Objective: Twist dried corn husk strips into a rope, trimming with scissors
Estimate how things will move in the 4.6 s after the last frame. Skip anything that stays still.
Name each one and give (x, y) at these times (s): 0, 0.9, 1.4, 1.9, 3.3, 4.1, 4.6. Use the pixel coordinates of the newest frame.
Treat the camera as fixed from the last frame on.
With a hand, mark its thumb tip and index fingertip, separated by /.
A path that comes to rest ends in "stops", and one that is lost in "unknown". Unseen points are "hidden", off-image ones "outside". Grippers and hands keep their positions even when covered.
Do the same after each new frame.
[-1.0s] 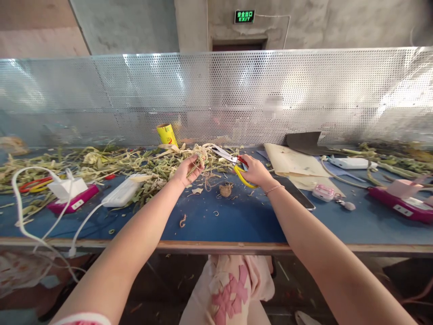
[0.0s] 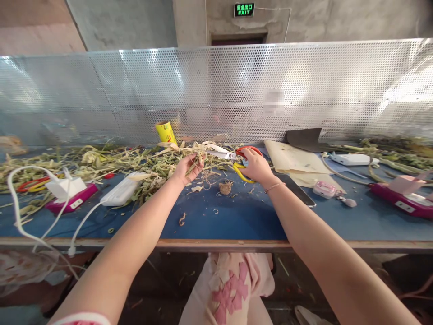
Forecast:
left hand: (196, 155)/(198, 153) (198, 158)/(202, 157) (200, 159)/(204, 158) (200, 158)/(204, 156) (203, 158)/(197, 158) stops
right hand: (236, 165)/(237, 156) (239, 162)/(241, 151) (237, 162)/(239, 152) (238, 162)/(241, 157) (238, 167)/(238, 159) (238, 168)/(240, 164) (239, 167)/(243, 164)

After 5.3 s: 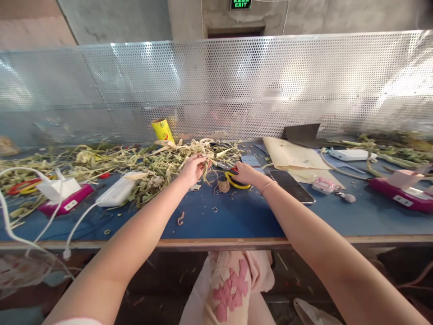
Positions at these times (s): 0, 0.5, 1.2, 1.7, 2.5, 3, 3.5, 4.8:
twisted bunch of corn husk strips: (206, 161) (212, 159) (217, 160) (217, 158) (209, 159) (211, 158) (214, 158) (206, 157)
left hand: (206, 158)/(203, 157) (211, 160)/(208, 159) (215, 166)/(216, 158) (214, 166)/(210, 157) (206, 162)/(201, 155) (208, 158)/(202, 157) (216, 160)/(211, 158) (206, 158)/(201, 155)
right hand: (234, 177)/(234, 172) (227, 160)/(224, 155) (221, 166)/(218, 157) (226, 165)/(224, 159) (238, 179)/(236, 173) (225, 162)/(225, 158) (220, 163)/(218, 161) (237, 176)/(236, 170)

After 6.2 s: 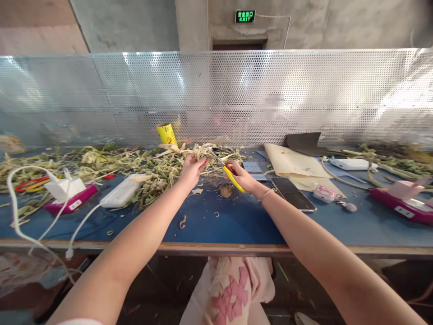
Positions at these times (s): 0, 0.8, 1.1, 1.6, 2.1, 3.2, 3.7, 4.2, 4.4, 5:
scissors with red and yellow handles: (225, 168) (225, 167) (226, 168) (226, 169) (226, 168) hidden (242, 190) (230, 182) (228, 178) (226, 178)
twisted bunch of corn husk strips: (204, 154) (205, 155) (203, 153) (206, 155) (206, 155) (233, 178) (234, 179) (226, 169) (211, 159) (200, 157)
left hand: (206, 158)/(198, 157) (208, 158)/(199, 159) (207, 158)/(198, 159) (209, 159)/(202, 160) (208, 158)/(202, 157) (232, 184)/(239, 167) (234, 186)/(240, 171) (227, 176)/(230, 159) (215, 165)/(216, 155) (204, 161)/(200, 158)

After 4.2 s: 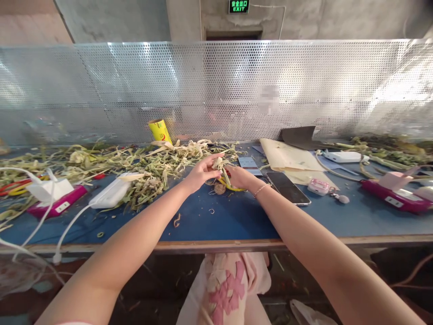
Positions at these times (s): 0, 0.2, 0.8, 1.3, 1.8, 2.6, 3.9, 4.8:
twisted bunch of corn husk strips: (220, 166) (204, 156) (194, 154) (196, 156) (212, 163) (214, 164) (215, 160) (183, 150)
left hand: (221, 173)/(224, 155) (209, 162)/(210, 152) (199, 159)/(194, 155) (201, 158)/(195, 153) (213, 164)/(208, 160) (215, 166)/(209, 159) (217, 169)/(211, 160) (189, 151)/(182, 146)
right hand: (222, 178)/(224, 174) (222, 177)/(225, 173) (222, 181)/(220, 172) (226, 182)/(224, 174) (216, 170)/(218, 169) (215, 166)/(219, 169) (220, 163)/(219, 168) (222, 164)/(223, 172)

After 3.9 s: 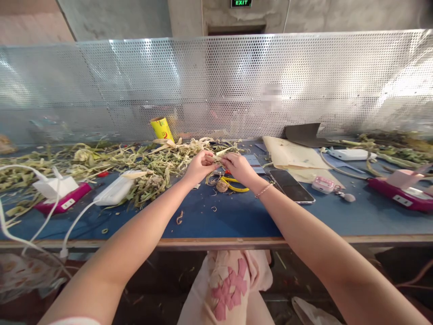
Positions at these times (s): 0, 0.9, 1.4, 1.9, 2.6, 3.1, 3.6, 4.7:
twisted bunch of corn husk strips: (217, 158) (185, 148) (167, 152) hidden hidden hidden hidden hidden
left hand: (220, 166)/(213, 158) (191, 148)/(184, 144) (180, 154)/(164, 141) (186, 155)/(177, 141) (200, 166)/(197, 153) (202, 170)/(201, 160) (207, 162)/(211, 154) (202, 149)/(205, 144)
right hand: (222, 160)/(221, 165) (225, 162)/(225, 170) (225, 165)/(223, 173) (225, 165)/(222, 172) (223, 172)/(220, 172) (224, 174)/(219, 174) (221, 176)/(217, 175) (226, 159)/(224, 150)

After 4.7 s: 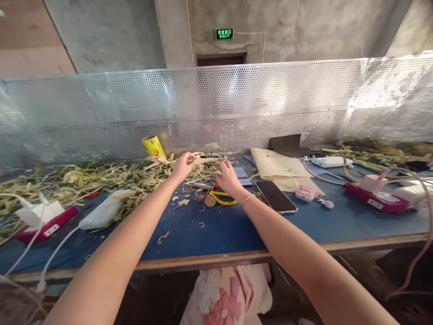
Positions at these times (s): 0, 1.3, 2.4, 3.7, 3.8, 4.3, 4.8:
wide pale corn husk: hidden (191, 170) (201, 176) (200, 178) (200, 178) (200, 181) (194, 177)
left hand: (192, 165)/(195, 161) (202, 172)/(198, 171) (202, 174)/(193, 168) (196, 174)/(195, 171) (196, 174)/(197, 172) (198, 174)/(199, 178) (191, 171)/(191, 174)
right hand: (216, 174)/(213, 166) (200, 178)/(202, 180) (199, 180)/(207, 181) (199, 183)/(206, 183) (199, 185)/(205, 185) (198, 190)/(204, 190) (219, 191)/(219, 186)

